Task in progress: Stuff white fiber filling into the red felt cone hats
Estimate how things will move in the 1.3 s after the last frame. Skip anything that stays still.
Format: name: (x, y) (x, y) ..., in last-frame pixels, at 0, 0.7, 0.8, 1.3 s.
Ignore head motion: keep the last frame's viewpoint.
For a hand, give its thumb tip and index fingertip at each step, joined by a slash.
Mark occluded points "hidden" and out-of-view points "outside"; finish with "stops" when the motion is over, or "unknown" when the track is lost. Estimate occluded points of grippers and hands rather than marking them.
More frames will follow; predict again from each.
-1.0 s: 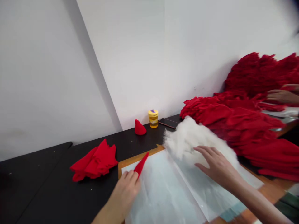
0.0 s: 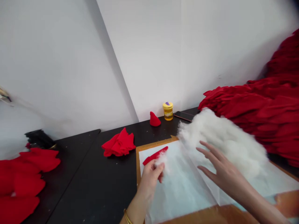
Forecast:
red felt cone hat: (154, 156) (154, 156) (154, 156) (168, 165)
small tuft of white fiber: (162, 160) (196, 186) (194, 186) (172, 178)
left hand: (166, 162)/(163, 167) (149, 172)/(147, 154) (145, 168)/(146, 153) (163, 170)/(167, 165)
right hand: (199, 164)/(193, 152) (193, 189)/(191, 188) (190, 188)/(188, 184) (177, 176)/(171, 176)

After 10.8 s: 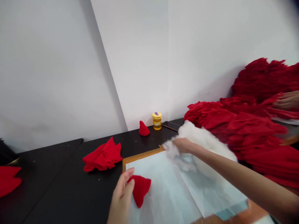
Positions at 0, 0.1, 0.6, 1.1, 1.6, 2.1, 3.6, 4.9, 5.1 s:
large wad of white fiber: (171, 149) (170, 148) (179, 151) (177, 150) (160, 163) (159, 167) (158, 172) (169, 175) (165, 170)
left hand: (134, 179)/(132, 172) (149, 176)/(146, 167) (184, 164)/(171, 141) (184, 152)/(180, 150) (155, 164)/(154, 148) (150, 170)/(159, 166) (153, 176)/(156, 166) (164, 175)/(172, 166) (161, 177)/(163, 160)
right hand: (171, 145)/(170, 141) (171, 145)/(171, 143) (191, 144)/(180, 136) (192, 145)/(181, 139) (174, 154)/(168, 147) (181, 143)/(176, 141) (162, 178)/(158, 164) (173, 174)/(163, 163) (170, 181)/(165, 162)

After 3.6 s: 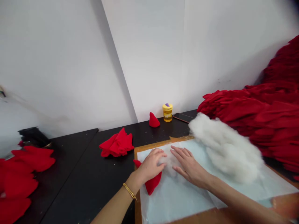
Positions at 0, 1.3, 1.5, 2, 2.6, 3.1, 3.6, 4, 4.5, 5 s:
red felt cone hat: (152, 180) (152, 180) (152, 180) (152, 180) (152, 180) (149, 172) (156, 174) (154, 175) (152, 178) (150, 181)
large wad of white fiber: (169, 161) (180, 164) (176, 160) (174, 163) (174, 165) (168, 167) (177, 158) (170, 191) (177, 188) (159, 203)
left hand: (163, 164)/(167, 156) (174, 164)/(182, 157) (172, 166)/(174, 150) (169, 163)/(172, 167) (168, 168)/(173, 170) (158, 169)/(165, 167) (148, 173)/(152, 170) (150, 167)/(153, 168) (154, 176)/(156, 171) (152, 179)/(155, 176)
right hand: (172, 167)/(168, 153) (184, 164)/(174, 154) (180, 170)/(176, 153) (187, 168)/(175, 165) (183, 164)/(170, 156) (173, 170)/(167, 164) (175, 153)/(170, 160) (164, 171)/(160, 180) (170, 169)/(165, 176) (166, 200)/(160, 201)

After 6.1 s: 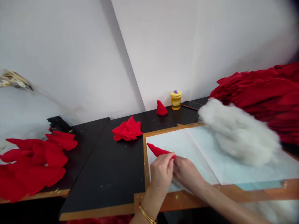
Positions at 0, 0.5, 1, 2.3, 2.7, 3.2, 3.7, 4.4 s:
red felt cone hat: (161, 153) (161, 156) (166, 164) (163, 172) (150, 157) (157, 164) (150, 167) (154, 170)
large wad of white fiber: (176, 181) (182, 191) (184, 203) (181, 207) (167, 177) (176, 191) (167, 177) (170, 192)
left hand: (171, 158)/(176, 154) (167, 170)/(174, 170) (179, 184)/(188, 182) (173, 174)/(153, 155) (158, 153)/(147, 148) (176, 172)/(159, 149) (149, 158)/(146, 154) (165, 167)/(151, 153)
right hand: (171, 168)/(172, 168) (172, 162)/(168, 163) (166, 173)/(171, 183) (166, 171)/(165, 169) (163, 154)/(157, 154) (163, 170)/(157, 171) (166, 165)/(162, 158) (163, 182)/(156, 189)

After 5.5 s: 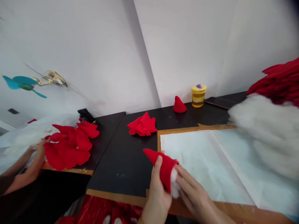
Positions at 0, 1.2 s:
red felt cone hat: (163, 166) (168, 172)
left hand: (162, 157)/(164, 154) (177, 175)/(165, 159)
right hand: (179, 185)/(169, 175) (183, 210)/(168, 186)

